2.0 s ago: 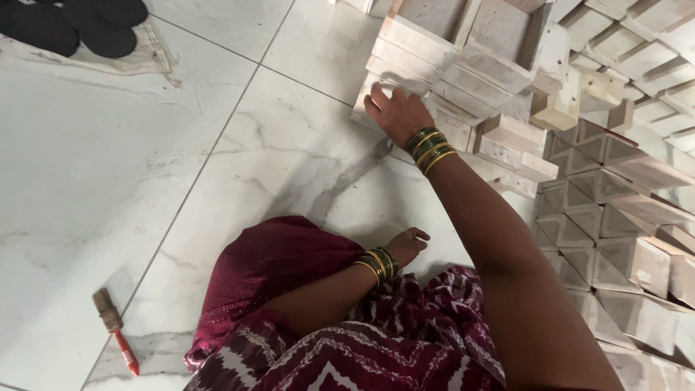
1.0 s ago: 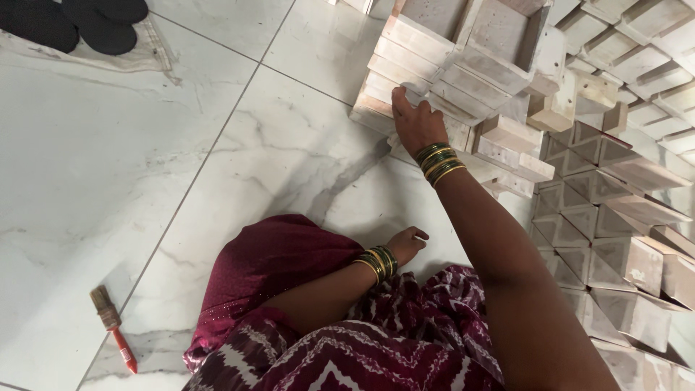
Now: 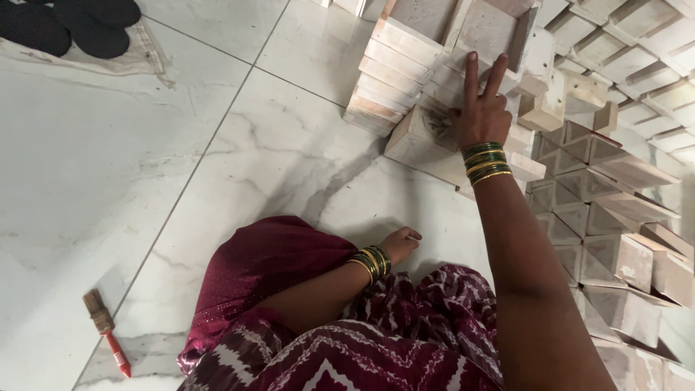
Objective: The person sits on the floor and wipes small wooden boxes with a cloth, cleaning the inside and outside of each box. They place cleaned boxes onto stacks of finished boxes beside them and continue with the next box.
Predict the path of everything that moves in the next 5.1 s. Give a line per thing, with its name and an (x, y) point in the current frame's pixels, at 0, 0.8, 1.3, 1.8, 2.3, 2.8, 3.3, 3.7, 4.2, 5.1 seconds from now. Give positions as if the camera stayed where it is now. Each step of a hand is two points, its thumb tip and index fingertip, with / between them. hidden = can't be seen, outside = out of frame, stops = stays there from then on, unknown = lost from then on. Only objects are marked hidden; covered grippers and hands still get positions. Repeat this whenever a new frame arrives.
crumpled off-white cloth: (443, 125) (442, 127) (415, 101) (423, 105) (392, 146) (395, 150) (401, 173) (428, 247) (427, 257) (456, 278)
left hand: (423, 242)/(424, 236) (422, 244)/(424, 238) (424, 242)/(426, 236) (424, 243)/(425, 237) (424, 243)/(425, 237) (424, 244)/(425, 238) (423, 242)/(424, 235) (424, 240)/(424, 233) (410, 242)/(410, 235) (413, 228)/(420, 213)
right hand: (450, 112)/(474, 45) (454, 110)/(447, 58) (367, 82)/(343, 51) (377, 83)/(350, 52) (400, 131)/(400, 105) (407, 138)/(408, 102) (405, 138)/(405, 104) (429, 238)/(436, 230) (423, 268)/(429, 250) (468, 306)/(470, 292)

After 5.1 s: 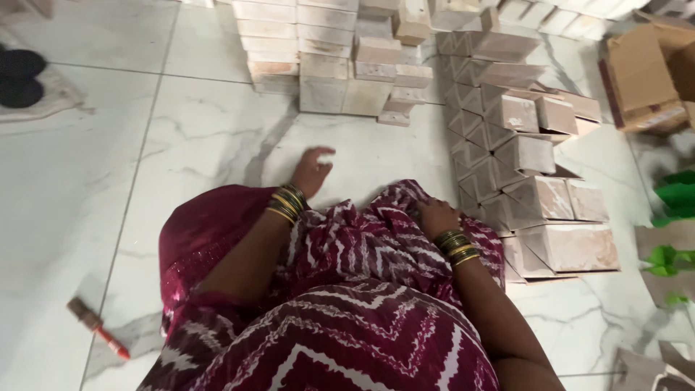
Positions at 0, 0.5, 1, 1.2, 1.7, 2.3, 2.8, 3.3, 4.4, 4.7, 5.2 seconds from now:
wooden holder with two-holed block on a flat base: (410, 29) (410, 29) (410, 29) (410, 29) (410, 29) (417, 42) (424, 100) (427, 114) (354, 156) (354, 158) (352, 152)
crumpled off-white cloth: (399, 197) (416, 201) (410, 205) (403, 200) (416, 79) (401, 103) (421, 120) (452, 98) (426, 161) (401, 133) (389, 111)
left hand: (334, 159)/(336, 145) (295, 221)/(275, 194) (381, 265)/(363, 262) (383, 266)/(373, 271) (380, 258)/(377, 268) (371, 269)/(379, 275) (378, 264)/(388, 270) (386, 254)/(374, 257) (320, 154)/(297, 145) (337, 181)/(314, 151) (341, 182)/(325, 158)
right hand: (416, 216)/(416, 205) (413, 207)/(417, 196) (413, 211)/(411, 197) (405, 207)/(404, 193) (419, 85)/(418, 69) (393, 101)/(400, 77) (407, 131)/(421, 110) (427, 112)/(446, 90) (439, 152)/(435, 142) (399, 131)/(398, 121) (377, 116)/(380, 97)

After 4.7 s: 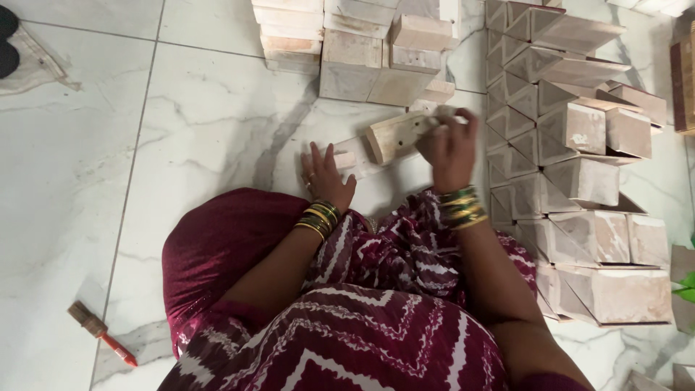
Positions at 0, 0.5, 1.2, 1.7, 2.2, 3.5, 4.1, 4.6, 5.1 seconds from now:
wooden holder with two-holed block on a flat base: (376, 149) (374, 142) (378, 165) (374, 166) (372, 167) (375, 165) (376, 164) (375, 164) (366, 156)
crumpled off-white cloth: (437, 133) (425, 103) (442, 149) (419, 149) (419, 149) (423, 147) (423, 146) (421, 143) (435, 153)
left hand: (355, 176)/(332, 140) (360, 177)/(343, 148) (350, 168)/(305, 142) (361, 178)/(338, 159) (356, 179)/(340, 160) (351, 179)/(323, 133) (346, 183)/(331, 131) (347, 179)/(331, 131) (335, 167)/(296, 133)
right hand: (435, 132)/(435, 117) (410, 108)/(416, 85) (435, 141)/(443, 141) (409, 158)/(417, 139) (408, 157)/(416, 137) (413, 155)/(420, 135) (410, 149)/(416, 130) (418, 140)/(422, 125) (448, 128)/(452, 125)

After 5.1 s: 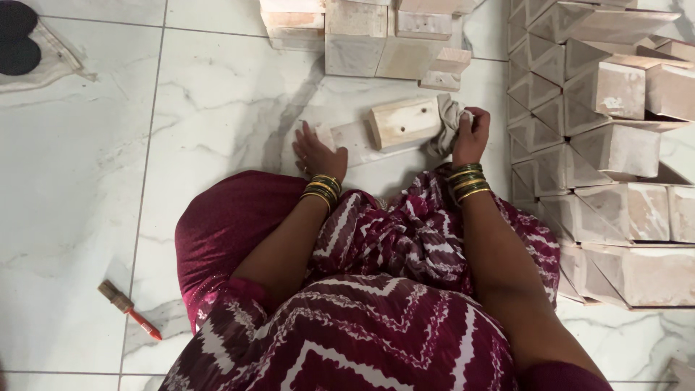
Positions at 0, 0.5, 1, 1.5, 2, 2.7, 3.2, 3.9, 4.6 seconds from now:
wooden holder with two-holed block on a flat base: (376, 133) (375, 130) (376, 130) (375, 130) (375, 129) (375, 128) (374, 132) (353, 144) (353, 140)
crumpled off-white cloth: (447, 125) (407, 151) (428, 149) (380, 164) (360, 173) (442, 135) (429, 114) (402, 148) (394, 121)
left hand: (344, 145)/(303, 111) (343, 143)/(304, 110) (343, 144)/(305, 111) (342, 144)/(306, 112) (341, 136)/(306, 112) (343, 140)/(320, 106) (348, 151)/(358, 134) (360, 134)/(351, 121) (358, 127)/(348, 116)
right hand: (461, 97)/(466, 94) (382, 154)/(405, 131) (431, 132)/(447, 121) (373, 171)/(387, 145) (365, 184)/(343, 148) (447, 130)/(452, 110) (436, 128)/(435, 96) (404, 166)/(408, 147) (403, 123)/(405, 120)

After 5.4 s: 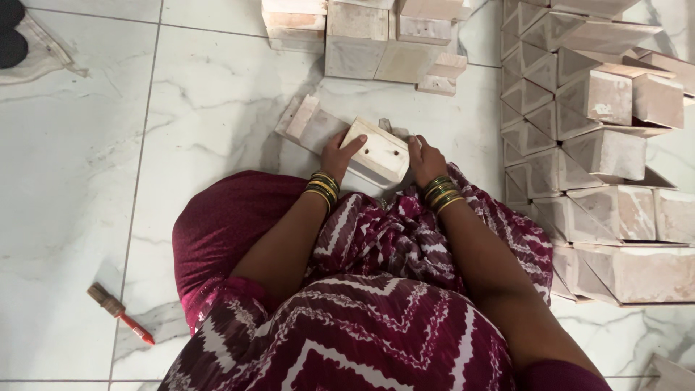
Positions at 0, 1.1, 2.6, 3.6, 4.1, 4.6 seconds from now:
crumpled off-white cloth: (395, 130) (392, 131) (383, 127) (395, 122) (426, 124) (424, 138)
right hand: (407, 132)/(409, 134) (393, 144)/(397, 131) (395, 138)/(386, 120) (404, 127)/(407, 112) (414, 121)/(407, 119) (407, 130)/(407, 127)

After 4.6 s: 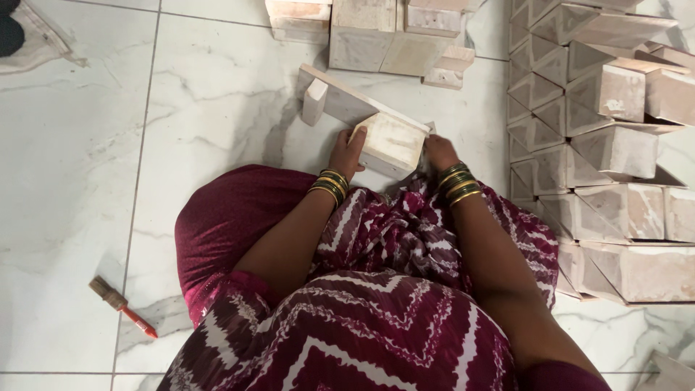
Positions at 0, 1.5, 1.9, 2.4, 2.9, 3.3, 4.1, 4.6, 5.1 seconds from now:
wooden holder with two-holed block on a flat base: (364, 125) (363, 126) (362, 126) (355, 121) (321, 125) (329, 129) (343, 118) (269, 86) (262, 51)
crumpled off-white cloth: (430, 133) (409, 114) (396, 116) (422, 141) (409, 140) (410, 141) (406, 135) (400, 142) (397, 136)
left hand: (369, 120)/(363, 124) (369, 122)/(363, 125) (375, 128)/(362, 128) (361, 117)/(345, 121) (340, 109)/(318, 122) (340, 112)/(321, 106) (359, 124)/(326, 113) (287, 75)/(244, 80) (279, 48)/(241, 34)
right hand: (413, 125)/(413, 122) (412, 125)/(409, 97) (401, 128)/(394, 107) (413, 157)/(420, 133) (406, 157)/(414, 131) (408, 154)/(415, 130) (405, 153)/(399, 127) (395, 179)/(401, 132) (400, 156)/(397, 121)

